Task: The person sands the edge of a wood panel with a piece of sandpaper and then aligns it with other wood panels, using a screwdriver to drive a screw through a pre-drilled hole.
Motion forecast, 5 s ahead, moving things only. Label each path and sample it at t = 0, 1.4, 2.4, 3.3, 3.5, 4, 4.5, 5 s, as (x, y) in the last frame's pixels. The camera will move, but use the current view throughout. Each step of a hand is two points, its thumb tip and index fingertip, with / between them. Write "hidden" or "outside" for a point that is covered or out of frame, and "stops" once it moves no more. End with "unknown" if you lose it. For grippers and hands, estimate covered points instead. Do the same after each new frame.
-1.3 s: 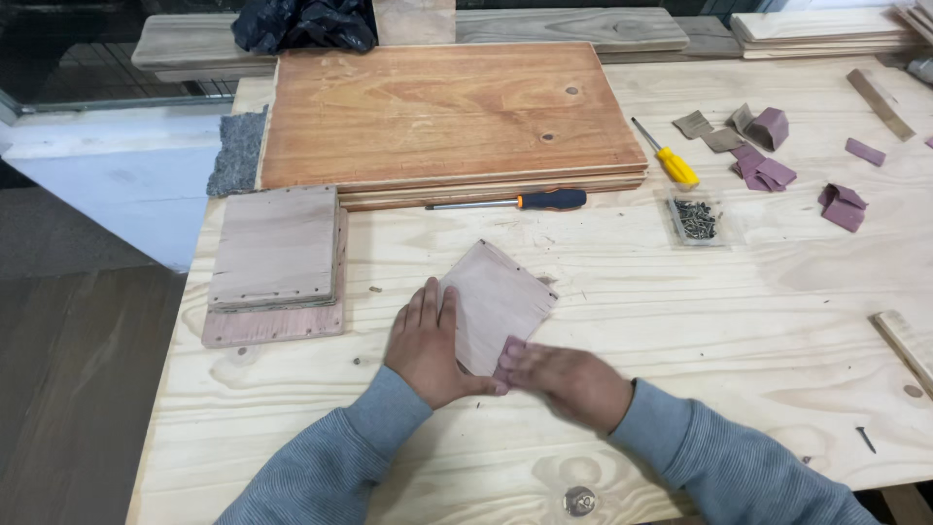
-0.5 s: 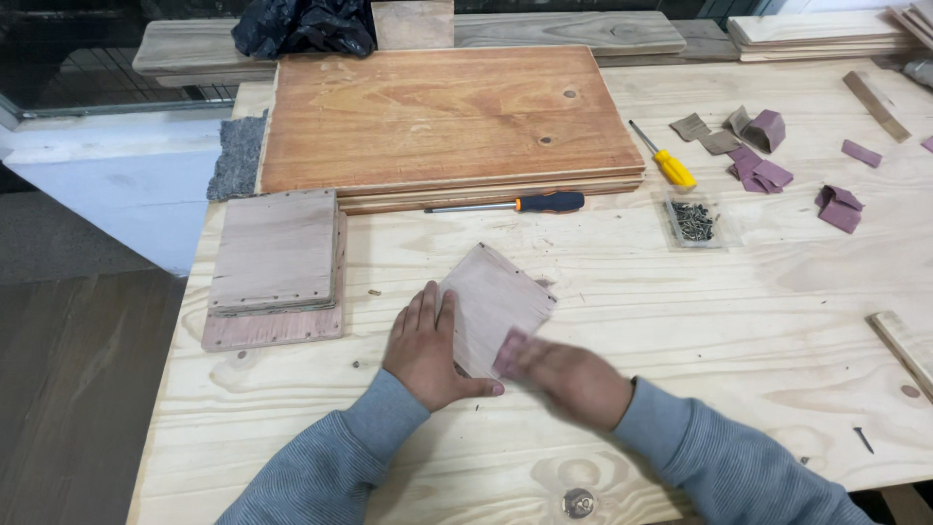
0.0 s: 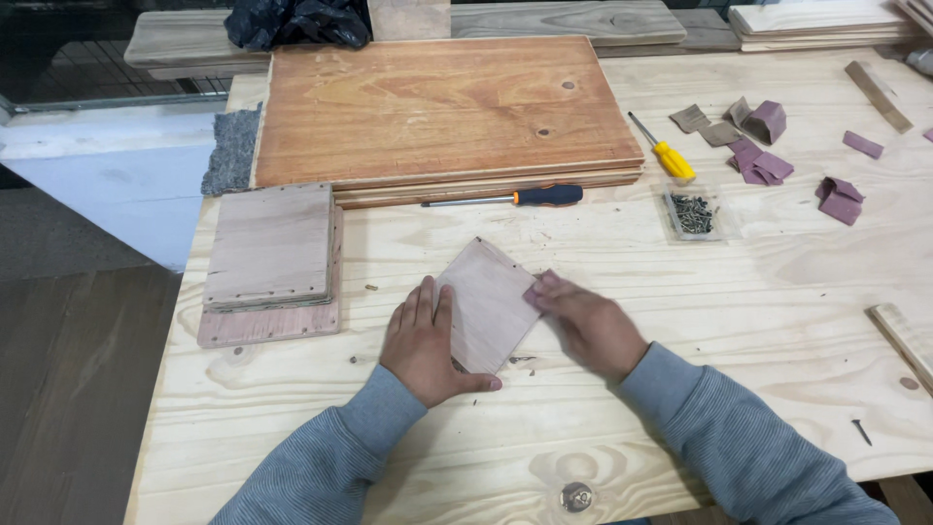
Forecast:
folded purple sandpaper piece: (541, 290) (529, 298) (506, 333) (506, 341) (520, 321) (539, 287) (527, 305) (477, 364)
left hand: (498, 381)/(447, 292) (494, 379)/(445, 290) (497, 376)/(447, 287) (498, 377)/(447, 288) (497, 381)/(445, 287) (496, 381)/(445, 291) (475, 354)/(444, 287) (452, 325)/(447, 287)
right hand: (542, 327)/(518, 318) (528, 329)/(509, 322) (520, 348)/(505, 342) (527, 344)/(504, 339) (525, 342)/(508, 329) (533, 325)/(515, 324) (530, 335)/(515, 331) (500, 370)/(480, 363)

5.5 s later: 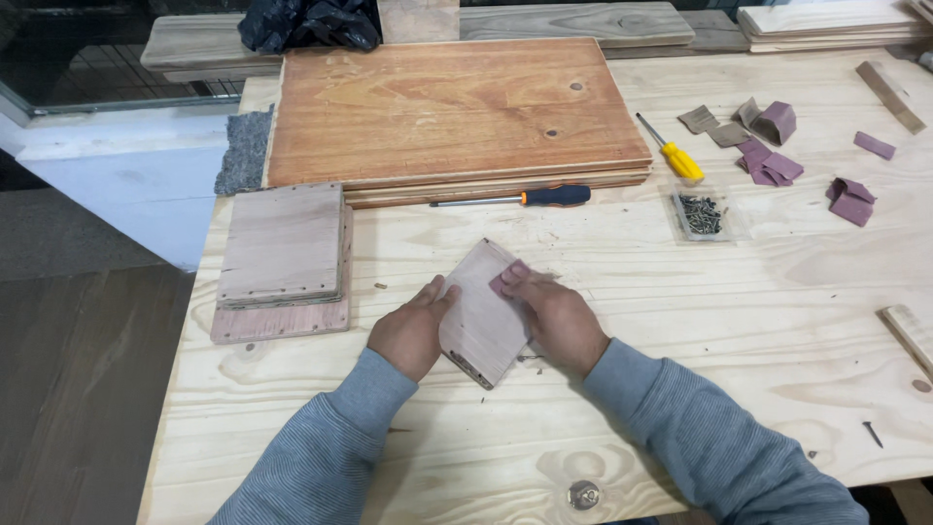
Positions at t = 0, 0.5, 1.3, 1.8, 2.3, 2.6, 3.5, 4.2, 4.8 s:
folded purple sandpaper piece: (510, 279) (459, 354) (499, 255) (475, 249) (451, 284) (452, 285) (525, 344) stops
left hand: (432, 325)/(454, 289) (432, 324)/(455, 289) (495, 370)/(447, 288) (497, 372)/(439, 285) (498, 373)/(434, 282) (497, 374)/(432, 281) (497, 371)/(458, 285) stops
right hand: (505, 315)/(483, 306) (474, 355)/(460, 351) (501, 280)/(483, 273) (481, 269)/(464, 266) (461, 297)/(447, 298) (467, 295)/(449, 293) (537, 347)/(518, 342) (541, 347)/(520, 342) (539, 345)/(531, 345)

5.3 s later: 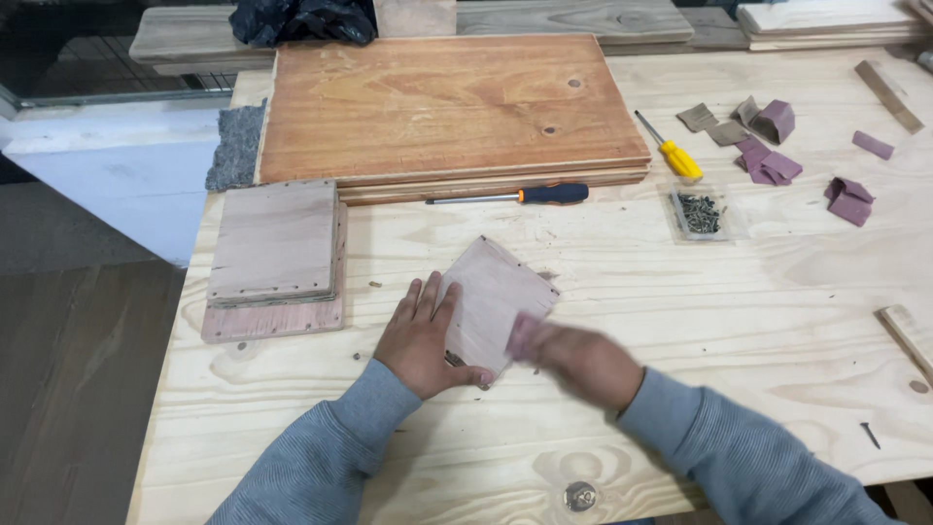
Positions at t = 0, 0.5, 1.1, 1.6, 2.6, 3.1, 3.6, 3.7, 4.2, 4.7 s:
small plywood panel with drilled holes: (490, 309) (490, 310) (493, 306) (495, 298) (497, 279) (493, 277) (495, 272) (492, 279) (492, 282) (488, 267)
folded purple sandpaper piece: (523, 335) (519, 335) (592, 269) (598, 282) (531, 271) (503, 258) (472, 303) (516, 248) (528, 248) (451, 323)
left hand: (494, 375)/(455, 286) (493, 373)/(454, 287) (505, 390)/(462, 296) (499, 361)/(464, 289) (471, 329)/(483, 280) (472, 321)/(480, 282) (467, 327)/(471, 282) (468, 329)/(475, 281) (468, 324)/(482, 282) (463, 325)/(465, 279)
right hand: (535, 345)/(522, 340) (531, 341)/(516, 338) (614, 278)/(594, 265) (622, 272)/(606, 262) (553, 287)/(543, 280) (503, 288)/(483, 272) (503, 317)/(471, 302) (517, 280)/(487, 263) (531, 273)/(508, 254) (485, 346)/(443, 331)

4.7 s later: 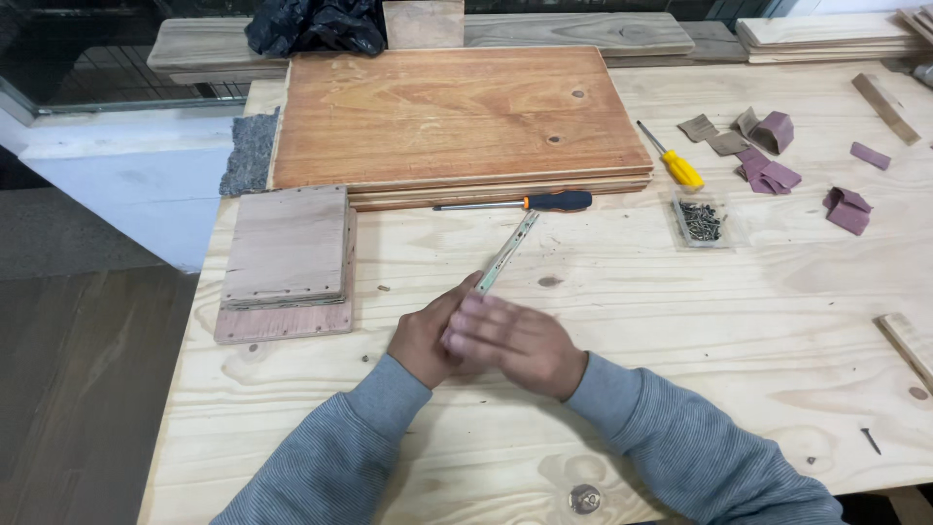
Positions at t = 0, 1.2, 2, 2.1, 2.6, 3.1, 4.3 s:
small plywood panel with drilled holes: (494, 273) (491, 287) stops
folded purple sandpaper piece: (461, 324) (536, 233) (516, 256) (540, 223) (509, 258) (527, 238) (542, 230)
left hand: (469, 328)/(472, 283) (477, 320)/(483, 284) (467, 322)/(460, 317) stops
right hand: (493, 347)/(452, 332) (532, 266)/(510, 246) (520, 276)/(500, 258) (540, 263)/(520, 237) (520, 276)/(499, 261) (531, 271)/(512, 251) (540, 262)/(522, 241)

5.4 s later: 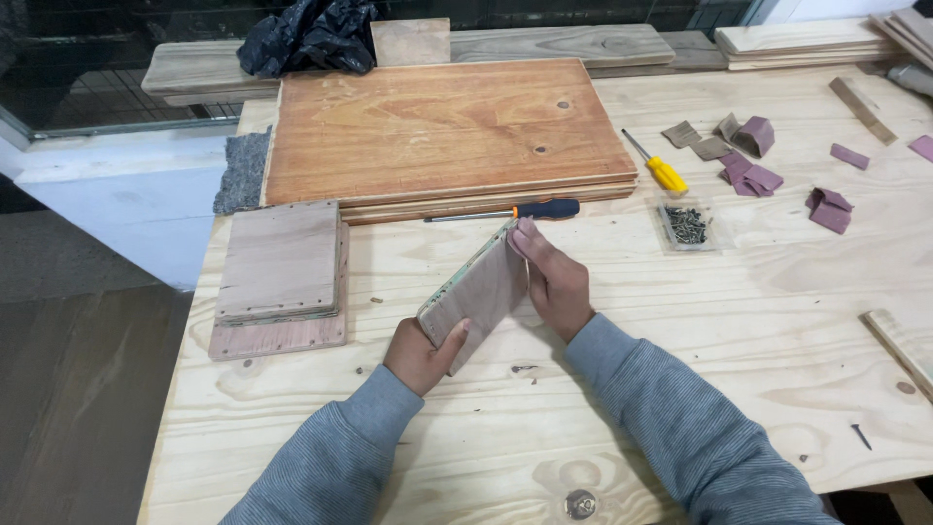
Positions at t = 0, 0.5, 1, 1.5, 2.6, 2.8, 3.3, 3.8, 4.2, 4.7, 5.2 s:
small plywood panel with drilled holes: (477, 295) (469, 297) (468, 291) (481, 286) (380, 252) (317, 241) (290, 256) (330, 259) (448, 247) (547, 244) (550, 241)
folded purple sandpaper piece: (519, 238) (501, 252) (480, 286) (451, 319) (573, 157) stops
stack of small plywood panels: (280, 262) (280, 262) (280, 262) (280, 262) (280, 262) (280, 262) (280, 262) (310, 277) (445, 262) (553, 259) (556, 257)
left hand: (468, 316)/(459, 321) (462, 315)/(458, 310) (462, 313)/(459, 306) (470, 327)/(466, 334) (372, 263)/(355, 269) (315, 253)/(302, 266) (235, 270)/(220, 275) (308, 268)/(297, 273) (427, 259)/(409, 250) (525, 260)/(501, 248) (536, 264)/(500, 245)
right hand: (520, 274)/(500, 252) (500, 283)/(479, 268) (494, 295)/(476, 281) (473, 321)/(457, 302) (512, 197)/(505, 172) (378, 252)/(377, 240) (325, 260)/(343, 257) (334, 259)/(366, 243) (462, 246)/(480, 234) (566, 243)/(579, 242) (573, 238)/(599, 222)

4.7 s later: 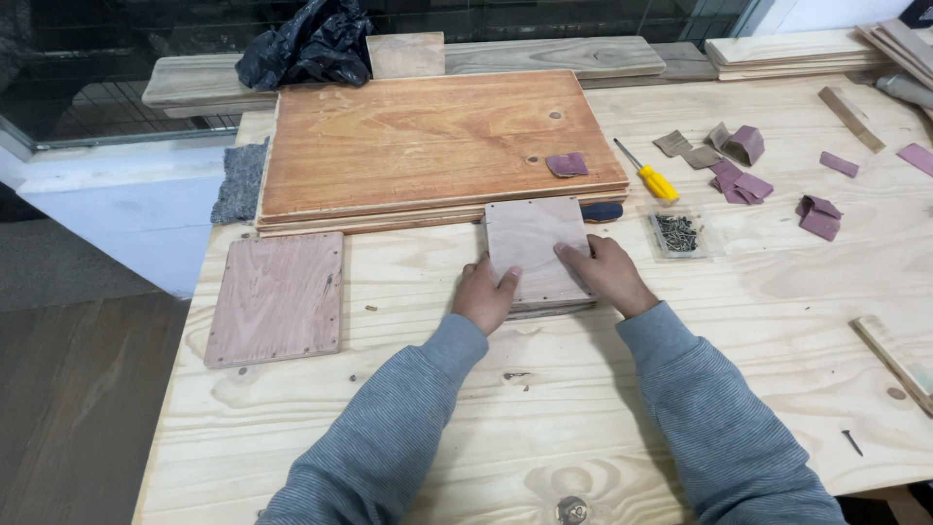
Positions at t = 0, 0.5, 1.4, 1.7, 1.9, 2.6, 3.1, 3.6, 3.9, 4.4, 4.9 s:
small plywood panel with drilled holes: (538, 251) (541, 248) (571, 263) (613, 253) (621, 249) (429, 257) (410, 297) (431, 333) (436, 340) stops
stack of small plywood panels: (539, 265) (542, 264) (573, 271) (614, 264) (621, 263) (603, 261) (603, 261) (612, 263) (599, 244) stops
black and orange screwdriver: (595, 211) (595, 211) (595, 211) (595, 211) (595, 211) (562, 216) (572, 152) (726, 309) (705, 292) (784, 285) (763, 264)
clear plastic box of screws: (678, 233) (678, 233) (678, 233) (678, 233) (678, 233) (678, 233) (678, 233) (678, 233) (678, 233) (681, 232) (679, 211)
left hand: (516, 267)/(493, 255) (526, 271)/(491, 252) (571, 296)/(524, 255) (613, 292)/(562, 243) (622, 285)/(571, 239) (392, 277)/(383, 262) (364, 311)/(364, 290) (388, 331)/(393, 311) (389, 334)/(393, 312) stops
right hand: (556, 249)/(570, 248) (564, 244)/(590, 229) (587, 266)/(608, 246) (624, 249)/(640, 230) (632, 244)/(646, 226) (529, 229)/(522, 219) (562, 148)/(558, 141) (646, 318)/(638, 277) (625, 293)/(621, 257) (705, 267)/(707, 248) (707, 246)/(693, 237)

